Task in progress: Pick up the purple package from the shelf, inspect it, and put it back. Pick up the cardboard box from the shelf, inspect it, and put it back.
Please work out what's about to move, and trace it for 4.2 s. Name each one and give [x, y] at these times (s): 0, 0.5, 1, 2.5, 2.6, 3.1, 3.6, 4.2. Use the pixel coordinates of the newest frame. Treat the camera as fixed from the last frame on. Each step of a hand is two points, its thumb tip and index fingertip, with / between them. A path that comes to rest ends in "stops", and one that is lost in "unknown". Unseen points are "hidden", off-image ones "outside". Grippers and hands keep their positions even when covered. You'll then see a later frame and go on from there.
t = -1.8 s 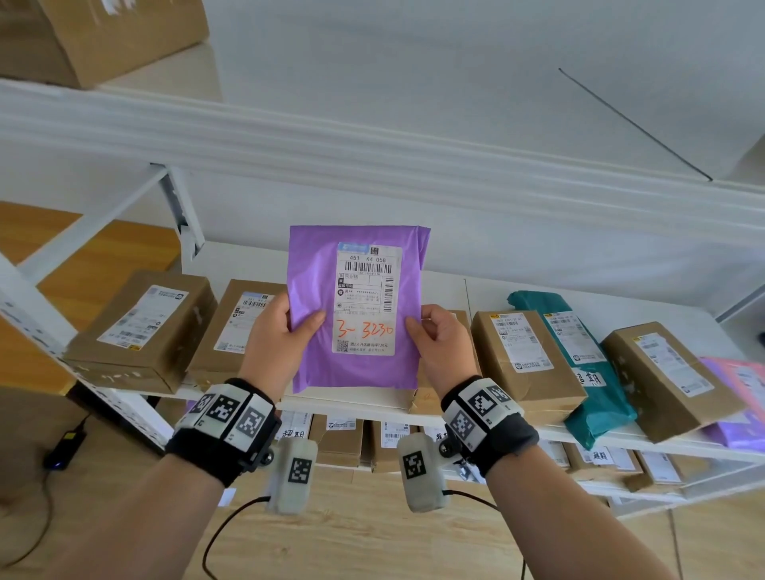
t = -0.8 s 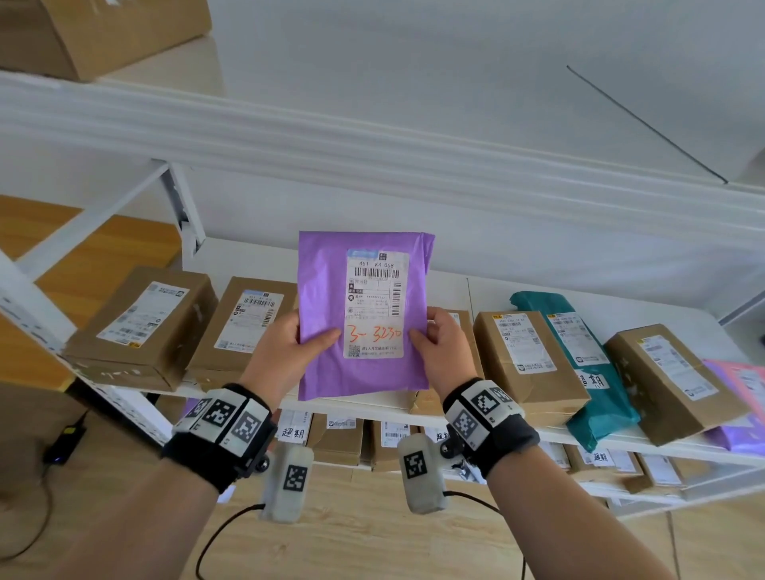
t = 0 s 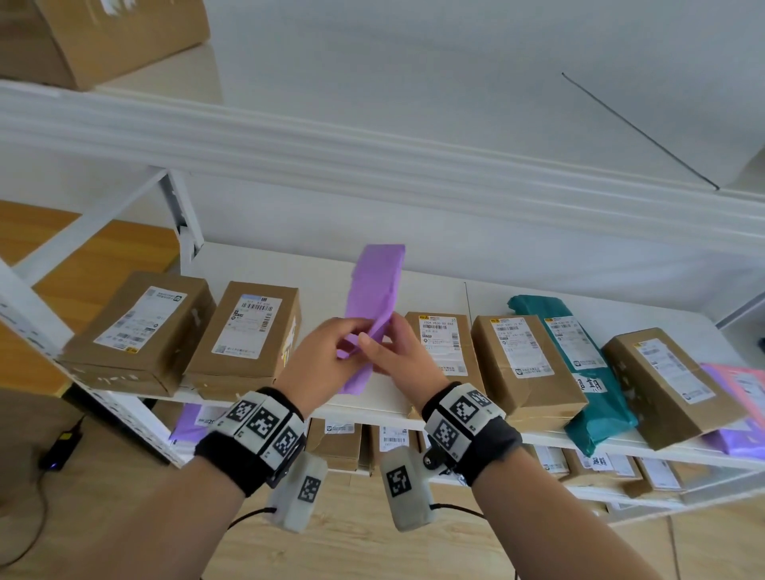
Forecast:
purple mailer bag: [373, 309] [375, 333] [378, 334] [350, 347] [350, 349] [345, 366] [345, 361] [338, 358]
left hand: [377, 346]/[385, 331] [339, 329]/[321, 304] [365, 344]/[339, 307] [319, 374]/[322, 323] [324, 403]/[343, 353] [336, 417]/[345, 381] [343, 412]/[345, 383] [392, 372]/[387, 336]
right hand: [353, 334]/[365, 319] [410, 350]/[396, 332] [396, 349]/[385, 332] [382, 365]/[391, 339] [383, 370]/[390, 344] [381, 382]/[385, 354] [360, 398]/[359, 365] [434, 364]/[447, 329]

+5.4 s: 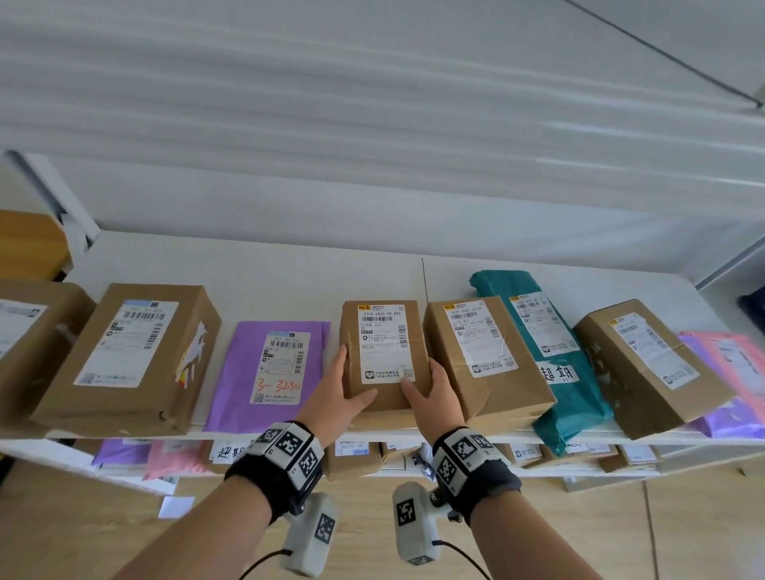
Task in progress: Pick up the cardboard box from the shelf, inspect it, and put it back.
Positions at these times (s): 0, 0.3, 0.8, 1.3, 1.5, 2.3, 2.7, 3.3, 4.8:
small dented cardboard box: [384, 359] [382, 340] [360, 320] [339, 346] [333, 352] [327, 405] [324, 401] [333, 389] [312, 364]
left hand: [376, 387]/[344, 340] [368, 383]/[339, 326] [340, 377]/[308, 306] [314, 418]/[277, 332] [309, 429]/[269, 342] [251, 341]/[290, 346] [253, 343]/[284, 342] [281, 402]/[227, 309] [270, 365]/[250, 331]
right hand: [403, 378]/[430, 355] [401, 371]/[429, 342] [381, 365]/[415, 325] [361, 397]/[399, 344] [361, 399]/[397, 347] [405, 356]/[387, 360] [397, 351]/[380, 352] [418, 354]/[396, 361] [363, 384]/[423, 336]

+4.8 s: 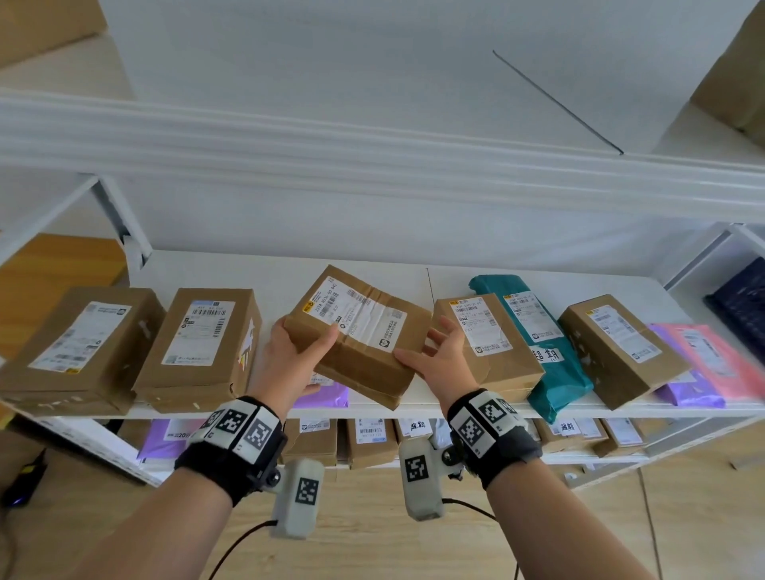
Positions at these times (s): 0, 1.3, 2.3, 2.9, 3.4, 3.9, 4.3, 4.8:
small dented cardboard box: [359, 334] [372, 353] [349, 345] [373, 344] [386, 346] [386, 349] [384, 350] [395, 343]
left hand: [340, 323]/[309, 313] [359, 346]/[335, 307] [335, 373]/[330, 331] [351, 347]/[344, 308] [358, 353]/[340, 301] [357, 335]/[355, 312] [360, 340]/[338, 321] [379, 358]/[372, 332]
right hand: [396, 349]/[437, 317] [392, 352]/[408, 337] [373, 369]/[384, 332] [362, 367]/[411, 319] [402, 342]/[434, 330] [419, 320]/[401, 341] [417, 327]/[419, 338] [416, 362]/[421, 337]

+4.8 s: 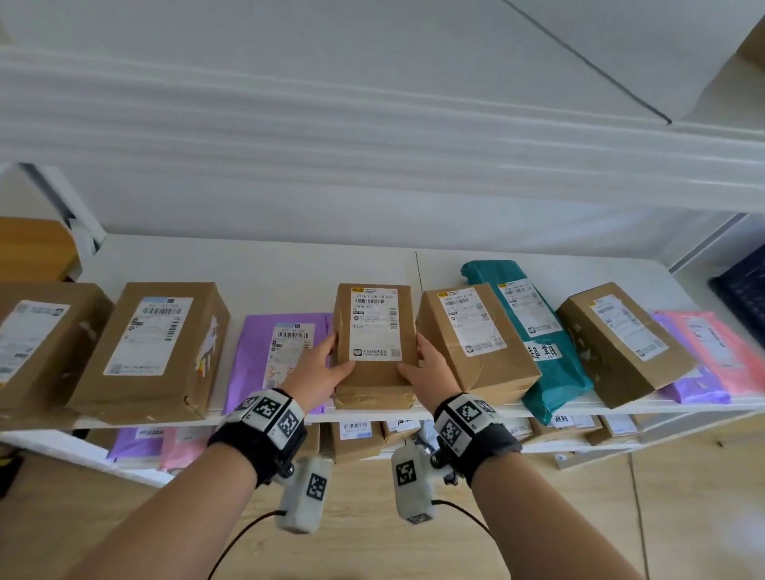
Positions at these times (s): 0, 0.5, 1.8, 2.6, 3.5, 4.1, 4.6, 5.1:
larger cardboard box: [477, 341] [477, 341] [477, 341] [477, 341] [477, 341] [480, 344] [471, 344] [490, 326]
left hand: [355, 364]/[349, 332] [361, 372]/[349, 332] [373, 346]/[363, 304] [444, 354]/[429, 310] [509, 363]/[474, 325] [485, 359]/[440, 332] [469, 355]/[437, 333] [488, 344]/[458, 312]
right hand: [398, 366]/[404, 336] [407, 369]/[422, 332] [405, 356]/[410, 326] [490, 379]/[501, 344] [557, 368]/[555, 334] [527, 356]/[533, 328] [508, 348]/[508, 330] [528, 344]/[524, 317]

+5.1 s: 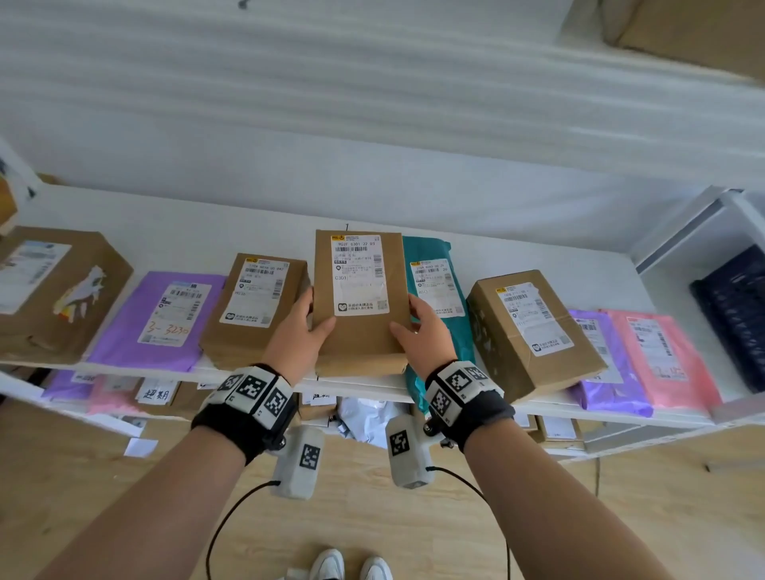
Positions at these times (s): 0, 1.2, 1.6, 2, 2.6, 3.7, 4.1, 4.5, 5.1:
larger cardboard box: [361, 300] [366, 330] [364, 295] [361, 297] [359, 294] [364, 313] [359, 314] [357, 326] [364, 331]
left hand: [336, 316]/[318, 281] [338, 374]/[316, 308] [329, 335]/[315, 296] [321, 352]/[296, 315] [322, 346]/[298, 297] [351, 326]/[325, 267] [330, 319]/[300, 266] [306, 295]/[330, 314] [304, 300]/[319, 298]
right hand: [390, 322]/[400, 294] [383, 351]/[413, 301] [389, 337]/[419, 278] [394, 340]/[419, 306] [393, 336]/[418, 301] [406, 319]/[419, 297] [402, 322]/[410, 299] [411, 303]/[406, 305] [415, 308]/[413, 293]

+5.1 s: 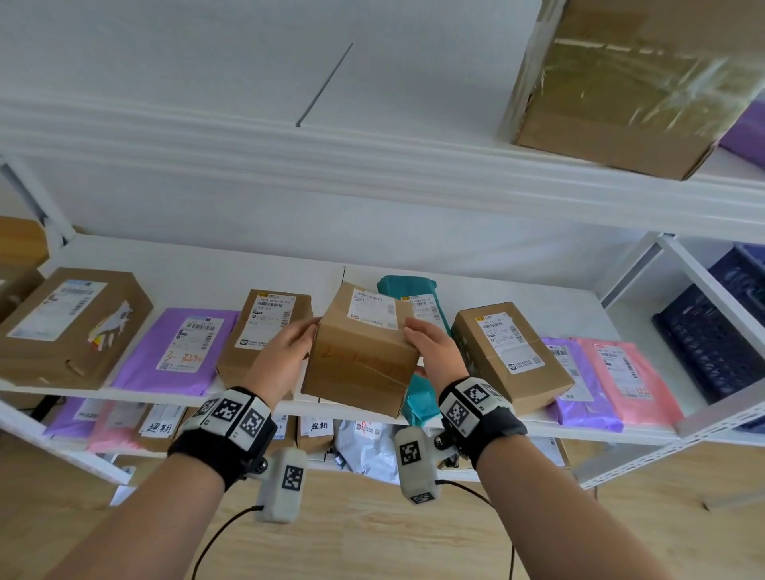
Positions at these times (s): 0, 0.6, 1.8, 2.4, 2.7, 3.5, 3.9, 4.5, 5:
larger cardboard box: [362, 349] [367, 338] [355, 314] [357, 291] [359, 290] [357, 325] [356, 334] [346, 339] [349, 340]
left hand: [315, 319]/[325, 319] [319, 342]/[321, 347] [300, 333]/[295, 326] [322, 309]/[306, 290] [328, 308]/[310, 286] [326, 347]/[310, 326] [335, 366]/[315, 334] [330, 373]/[302, 339] [331, 367]/[306, 335]
right hand: [404, 327]/[402, 315] [390, 322]/[423, 295] [375, 330]/[407, 302] [385, 322]/[400, 277] [388, 320]/[399, 278] [381, 359]/[397, 322] [379, 362]/[392, 328] [374, 363]/[388, 334] [374, 356]/[390, 331]

